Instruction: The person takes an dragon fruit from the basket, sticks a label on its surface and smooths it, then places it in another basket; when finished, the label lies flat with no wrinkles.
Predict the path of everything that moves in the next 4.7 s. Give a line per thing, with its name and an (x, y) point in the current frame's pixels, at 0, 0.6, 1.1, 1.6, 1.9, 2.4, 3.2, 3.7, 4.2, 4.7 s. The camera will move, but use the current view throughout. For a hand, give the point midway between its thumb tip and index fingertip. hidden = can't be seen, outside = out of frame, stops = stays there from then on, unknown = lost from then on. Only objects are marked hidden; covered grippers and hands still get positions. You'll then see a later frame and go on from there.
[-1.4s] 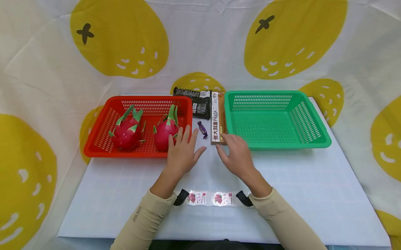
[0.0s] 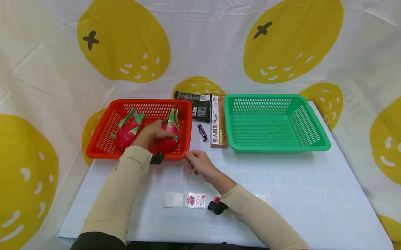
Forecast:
pink dragon fruit: (166, 137) (164, 129) (205, 155) (210, 173) (211, 171) (210, 173) (206, 171) stops
white fruit sticker label: (218, 200) (218, 200) (221, 202) (223, 204) (223, 203) (222, 203) (220, 208) (222, 204) (224, 200) (226, 191)
white fruit sticker label: (195, 200) (195, 200) (195, 200) (195, 200) (195, 200) (197, 198) (202, 208) hidden hidden hidden
glossy label backing strip: (208, 201) (208, 201) (208, 201) (211, 202) (211, 201) (210, 201) (210, 211) (210, 212) (209, 204) (208, 199)
left hand: (168, 130) (163, 124) (206, 154) (215, 176) (215, 172) (212, 175) (210, 214) (215, 216) (204, 209) (204, 201)
right hand: (184, 158) (183, 157) (209, 194) (224, 208) (224, 207) (222, 205) (218, 204) (218, 218) (227, 206) (234, 195)

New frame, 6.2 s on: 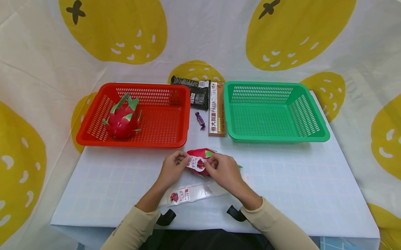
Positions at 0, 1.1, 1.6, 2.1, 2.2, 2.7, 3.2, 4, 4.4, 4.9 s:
pink dragon fruit: (202, 161) (201, 161) (201, 161) (201, 161) (201, 161) (202, 161) (202, 162) (258, 131) (264, 91) (244, 103)
white fruit sticker label: (196, 163) (197, 162) (198, 163) (198, 162) (197, 163) (199, 163) (198, 162) (260, 122) (270, 77) (245, 91)
left hand: (188, 158) (188, 162) (188, 161) (186, 162) (185, 162) (188, 159) (183, 160) (220, 133) (230, 132) (231, 133)
right hand: (206, 166) (205, 168) (204, 167) (206, 167) (208, 168) (206, 169) (203, 165) (257, 129) (266, 84) (244, 98)

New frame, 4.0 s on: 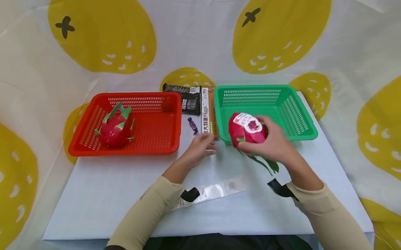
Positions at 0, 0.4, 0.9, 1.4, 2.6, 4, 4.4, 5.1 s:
pink dragon fruit: (247, 132) (251, 93) (234, 106) (231, 112) stops
pink dragon fruit: (115, 131) (115, 131) (115, 131) (115, 131) (115, 131) (114, 131) (116, 133) (148, 130)
white fruit sticker label: (247, 123) (256, 80) (234, 95) (232, 101) stops
left hand: (212, 136) (222, 134) (222, 135) (223, 135) (218, 145) (110, 124) (114, 127) (147, 128)
right hand: (246, 130) (253, 87) (233, 101) (230, 107) (218, 112) (173, 151) (173, 151) (183, 161)

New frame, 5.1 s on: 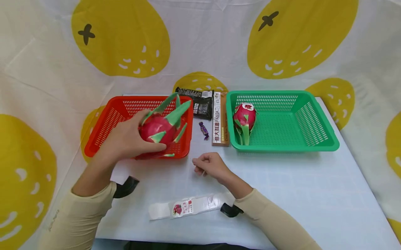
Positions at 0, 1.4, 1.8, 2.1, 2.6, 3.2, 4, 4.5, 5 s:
pink dragon fruit: (157, 133) (215, 169) (214, 173) stops
white fruit sticker label: (183, 208) (183, 208) (185, 204) (186, 206) (191, 205) (203, 201) (197, 205) (197, 204) (201, 202)
glossy label backing strip: (201, 204) (203, 209) (203, 206) (204, 208) (206, 213) (206, 204) (201, 208) (202, 208) (204, 206)
left hand: (157, 131) (216, 168) (211, 172) (204, 175) (186, 203) (191, 206) (204, 204) stops
right hand: (192, 166) (225, 210) (224, 209) (224, 210) (228, 213) (211, 206) (202, 207) (203, 207) (209, 203)

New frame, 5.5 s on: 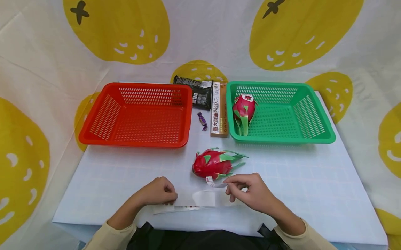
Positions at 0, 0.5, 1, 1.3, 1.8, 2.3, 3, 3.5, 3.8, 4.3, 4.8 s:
pink dragon fruit: (211, 165) (211, 165) (211, 165) (211, 165) (211, 164) (211, 164) (210, 165) (211, 166) (218, 170) (276, 138) (291, 92)
white fruit sticker label: (215, 183) (210, 184) (210, 175) (209, 173) (209, 172) (209, 171) (210, 172) (209, 171) (217, 177) (280, 136) (297, 80)
left hand: (172, 203) (196, 198) (203, 183) (202, 181) (195, 181) (200, 172) (197, 170) (192, 163) (204, 145) (229, 132) (231, 133)
right hand: (224, 188) (216, 184) (217, 174) (217, 171) (221, 171) (220, 170) (223, 169) (211, 167) (220, 172) (278, 137) (294, 92)

